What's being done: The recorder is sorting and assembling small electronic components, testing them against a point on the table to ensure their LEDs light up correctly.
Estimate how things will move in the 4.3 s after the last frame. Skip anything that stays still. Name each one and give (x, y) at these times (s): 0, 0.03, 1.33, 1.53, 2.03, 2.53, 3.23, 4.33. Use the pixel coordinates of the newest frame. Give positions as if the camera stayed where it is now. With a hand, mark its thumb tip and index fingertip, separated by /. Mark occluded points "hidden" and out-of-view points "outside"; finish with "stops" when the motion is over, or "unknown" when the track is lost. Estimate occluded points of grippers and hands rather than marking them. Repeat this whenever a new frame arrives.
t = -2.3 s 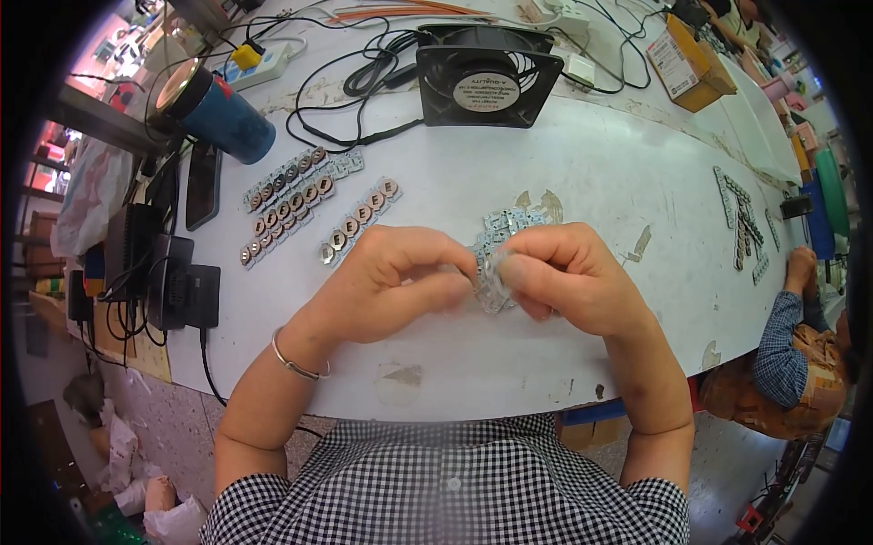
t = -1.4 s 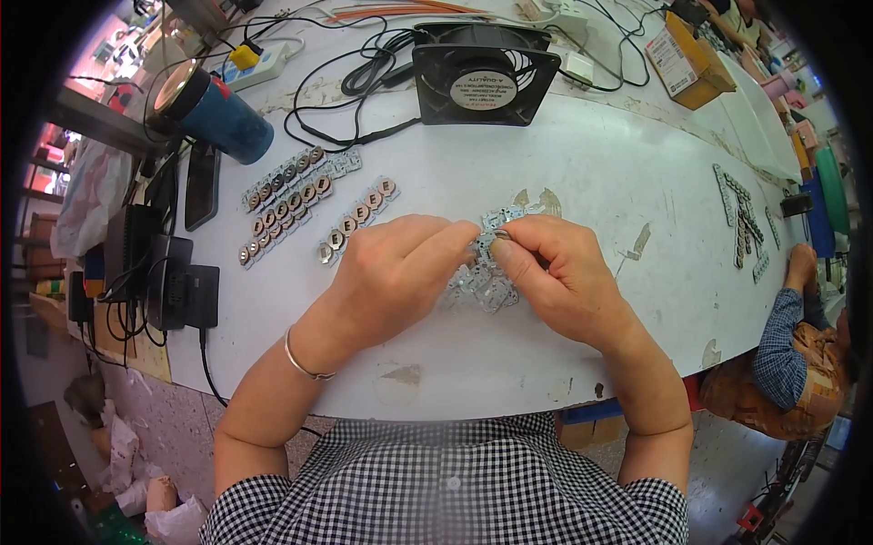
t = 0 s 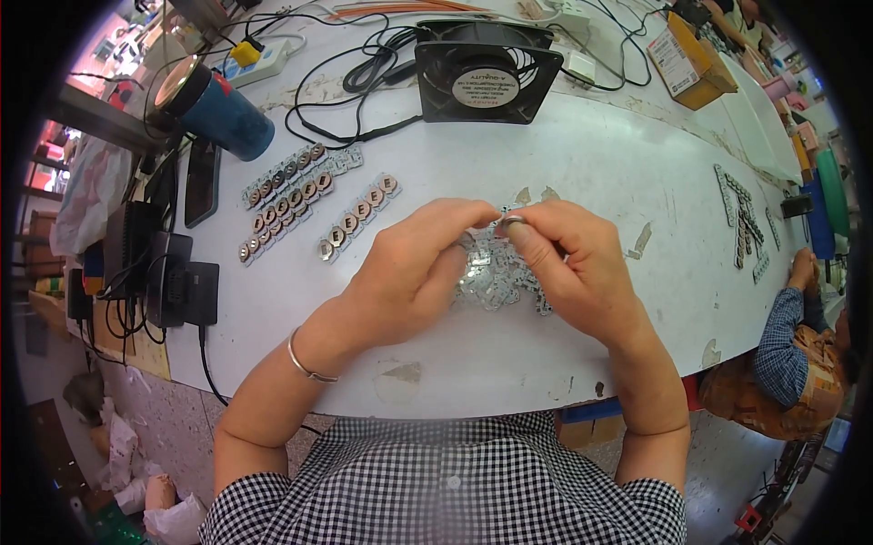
coin cell battery: (510, 222) (507, 224) (503, 230) (506, 223) (509, 215) (548, 197) (523, 211) (489, 252)
strip of round-contact circuit boards: (359, 215) (359, 215) (359, 215) (359, 215) (359, 215) (373, 192) (412, 206) (463, 260)
small LED circuit board: (467, 241) (466, 240) (485, 242) (490, 231) (492, 229) hidden hidden hidden
left hand: (464, 253)/(489, 222) (459, 253)/(489, 217) (456, 245)/(465, 225) (462, 241)/(467, 222) (469, 248)/(471, 234) (391, 202)/(385, 177) (394, 205)/(405, 186) (466, 273)/(472, 254)
right hand: (527, 223)/(519, 216) (521, 228)/(513, 221) (500, 245)/(508, 249) (502, 238)/(508, 243) (507, 227)/(510, 232) (549, 208)/(543, 202) (525, 222)/(516, 220) (494, 265)/(494, 261)

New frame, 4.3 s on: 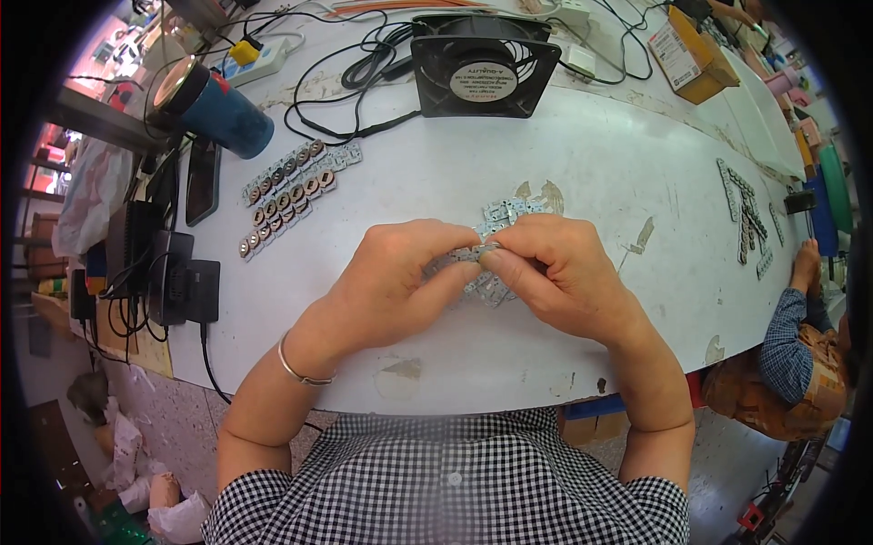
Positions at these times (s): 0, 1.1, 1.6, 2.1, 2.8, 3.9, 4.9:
coin cell battery: (488, 247) (489, 249) (494, 236) (499, 224) (503, 211) (484, 237) (482, 251)
strip of round-contact circuit boards: (461, 255) (462, 256) (442, 278) hidden hidden (455, 241) (476, 242)
small LED circuit board: hidden hidden (492, 281) (484, 235) (489, 221) hidden hidden
left hand: (465, 268)/(471, 249) (463, 267)/(472, 252) (452, 289)/(463, 278) (454, 243)/(466, 215) (460, 231)/(468, 209) (456, 263)/(485, 198) (459, 278)/(502, 202)
right hand: (493, 259)/(493, 255) (495, 264)/(489, 249) (488, 271)/(499, 295) (497, 235)/(495, 243) (498, 226)/(495, 233) (494, 243)/(489, 244) (487, 262)/(488, 262)

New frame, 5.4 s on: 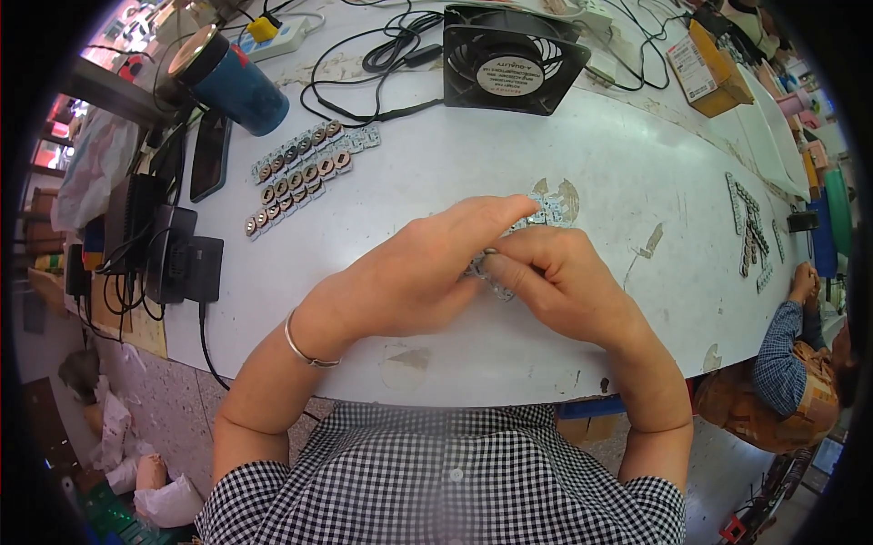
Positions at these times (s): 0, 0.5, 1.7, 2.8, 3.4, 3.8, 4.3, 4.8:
coin cell battery: (490, 253) (488, 255) (515, 223) (527, 195) (545, 185) (493, 239) (494, 256) (510, 239)
strip of round-contact circuit boards: (496, 241) (490, 243) hidden hidden (462, 222) (488, 226) (482, 249) (478, 246)
small LED circuit board: hidden hidden (502, 230) (513, 206) hidden hidden hidden hidden
left hand: (473, 278)/(528, 204) (483, 278)/(526, 210) (469, 234)/(485, 209) (484, 237)/(491, 215) (475, 235)/(487, 195) (473, 260)/(516, 193) (480, 277)/(524, 212) (472, 263)/(482, 251)
right hand: (494, 269)/(495, 269) (497, 267)/(493, 264) (513, 234)/(510, 233) (526, 209)/(526, 213) (543, 197)/(531, 198) (497, 251)/(495, 246) (497, 272)/(500, 268) (509, 253)/(501, 245)

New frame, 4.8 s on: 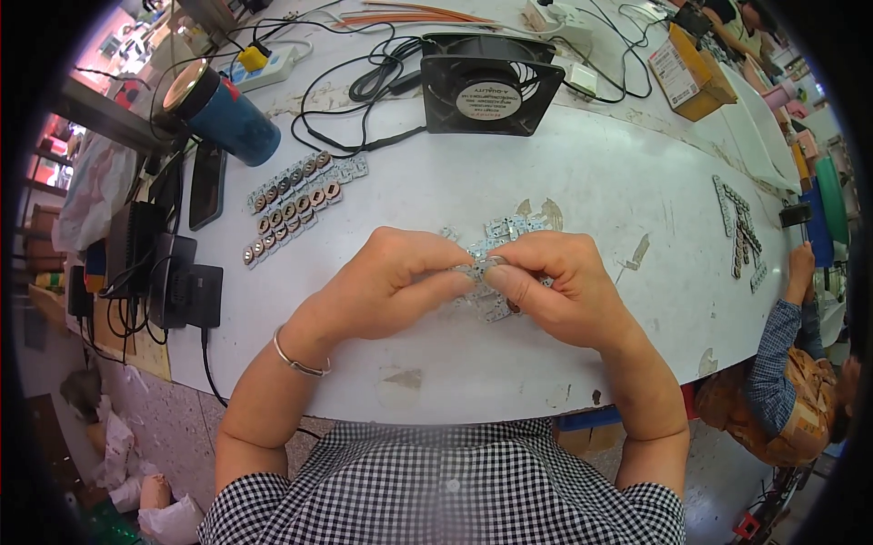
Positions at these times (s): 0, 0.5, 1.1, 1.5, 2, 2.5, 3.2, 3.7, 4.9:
coin cell battery: (494, 262) (506, 238) (499, 245) (503, 229) (495, 230) (481, 258) (475, 285) (492, 267) (497, 247)
strip of round-contact circuit boards: (464, 270) hidden hidden hidden (443, 252) (465, 271) (471, 275) (456, 271) hidden
small LED circuit board: hidden hidden hidden hidden hidden hidden hidden (484, 273) (485, 255)
left hand: (458, 286)/(468, 275) (452, 248)/(476, 222) (457, 254)/(467, 232) (462, 246)/(467, 229) (460, 259)/(465, 234) (448, 284)/(505, 221) (451, 302)/(512, 236) (457, 287)/(460, 283) (457, 255)/(473, 234)
right hand: (494, 275)/(486, 268) (503, 251)/(504, 271) (495, 254)/(488, 258) (501, 239)/(495, 251) (507, 235)/(492, 235) (492, 264)/(484, 262) (484, 296)/(485, 295) (499, 281)/(506, 285) (497, 258)/(511, 271)

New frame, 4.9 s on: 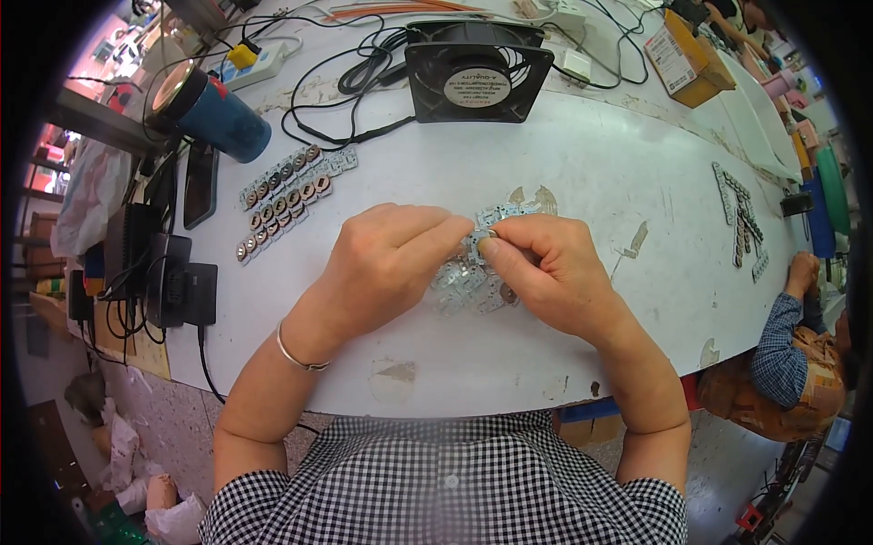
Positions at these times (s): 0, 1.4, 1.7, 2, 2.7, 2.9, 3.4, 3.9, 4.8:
coin cell battery: (488, 236) (473, 243) (472, 253) (470, 254) (482, 244) (489, 243) (492, 227) (490, 227) (488, 194)
small LED circuit board: hidden hidden hidden hidden hidden (482, 256) (479, 237) (478, 237) (478, 208)
left hand: (448, 245)/(463, 223) (438, 272)/(485, 207) (437, 279)/(492, 214) (442, 282)/(487, 213) (457, 270)/(462, 269) (447, 266)/(459, 266) (454, 250)/(466, 220) (452, 242)/(462, 219) (452, 225)/(459, 207)
right hand: (489, 247)/(504, 261) (482, 253)/(484, 254) (478, 265)/(486, 268) (473, 270)/(482, 271) (482, 257)/(475, 265) (487, 248)/(475, 264) (489, 239)/(485, 255) (488, 238)/(496, 257) (484, 203)/(485, 213)

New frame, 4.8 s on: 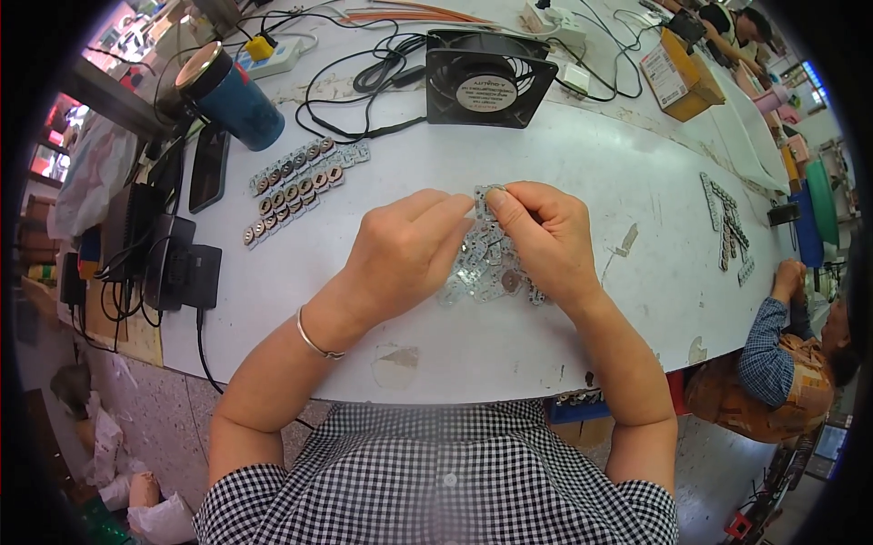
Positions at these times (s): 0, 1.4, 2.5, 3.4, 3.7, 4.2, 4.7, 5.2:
coin cell battery: (494, 191) (476, 232) (491, 219) (497, 206) (537, 186) (550, 183) (536, 180) hidden
strip of round-contact circuit boards: hidden (461, 230) (482, 224) (483, 221) hidden hidden hidden hidden
strip of round-contact circuit boards: (300, 191) (300, 191) (300, 191) (300, 191) (300, 191) (300, 191) (323, 181) (364, 205)
left hand: (459, 218)/(467, 201) (443, 251)/(485, 185) (454, 233)/(469, 206) (462, 231)/(467, 215) (460, 234)/(460, 213) (485, 254)/(486, 191) (321, 191)/(316, 173) (372, 177)/(384, 154)
right hand: (490, 199)/(489, 208) (480, 241)/(480, 247) (493, 231)/(491, 235) (496, 216)/(498, 227) (535, 195)/(519, 202) (551, 184)/(535, 190) (539, 185)/(527, 187) (480, 261)/(476, 257)

